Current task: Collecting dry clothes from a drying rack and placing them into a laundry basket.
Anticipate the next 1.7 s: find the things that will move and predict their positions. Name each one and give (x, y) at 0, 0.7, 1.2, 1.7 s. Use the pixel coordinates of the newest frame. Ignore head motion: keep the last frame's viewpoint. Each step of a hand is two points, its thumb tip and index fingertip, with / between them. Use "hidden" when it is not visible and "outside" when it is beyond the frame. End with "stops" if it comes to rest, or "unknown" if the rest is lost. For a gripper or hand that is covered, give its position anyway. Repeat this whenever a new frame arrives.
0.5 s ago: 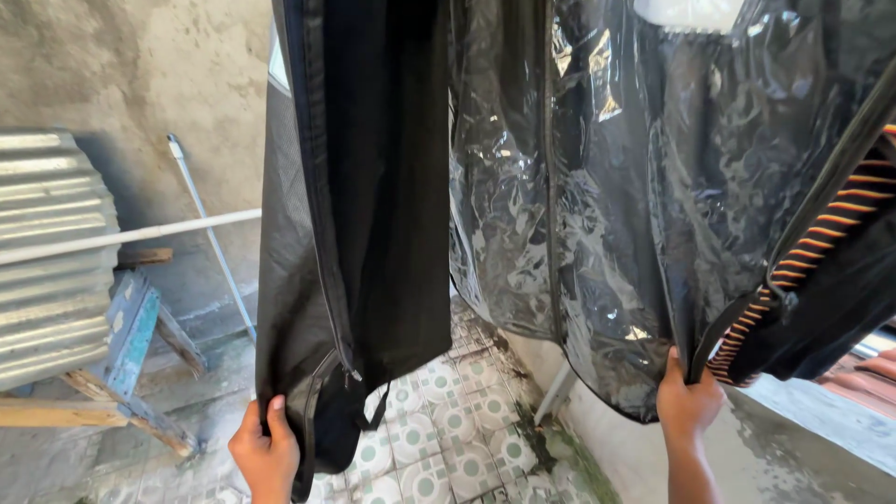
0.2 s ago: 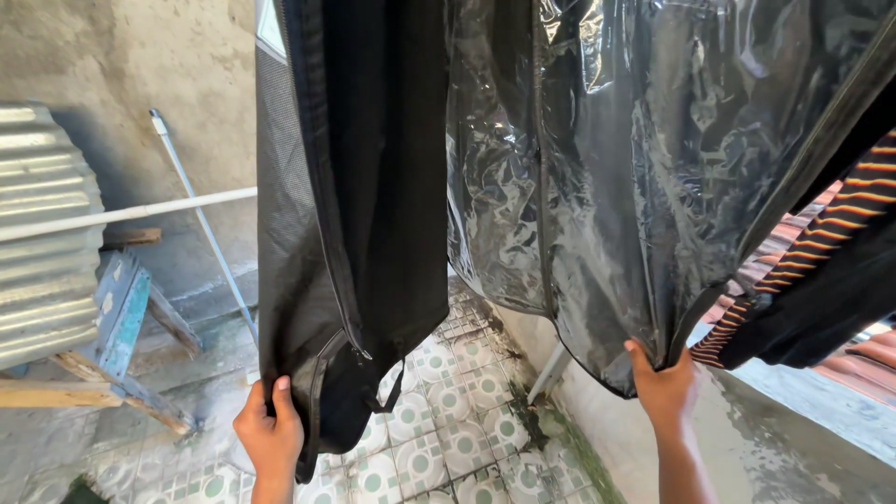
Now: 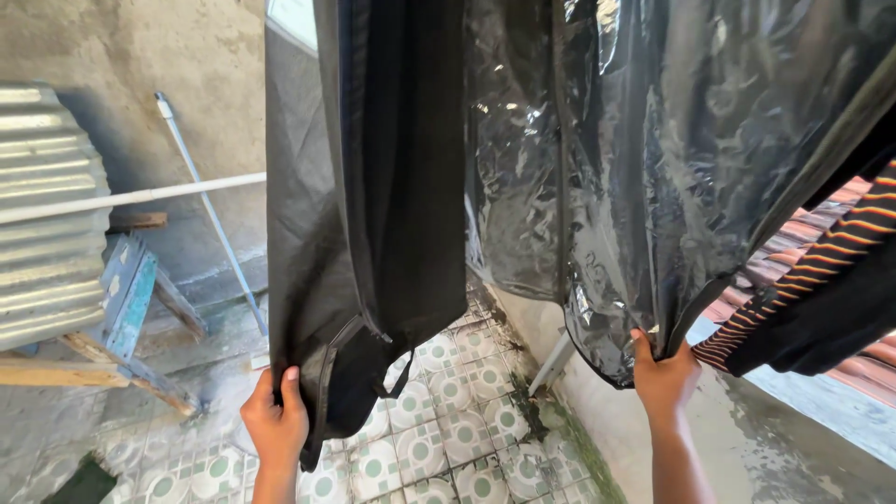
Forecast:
black fabric garment bag: (364, 182) (474, 184) (514, 212) (488, 322)
left hand: (289, 369)/(287, 368) (389, 477)/(389, 438) outside/(246, 488) (204, 474)/(201, 456)
right hand: (635, 333)/(651, 333) (506, 330)/(536, 301) (553, 361)/(577, 366) (332, 405)/(328, 390)

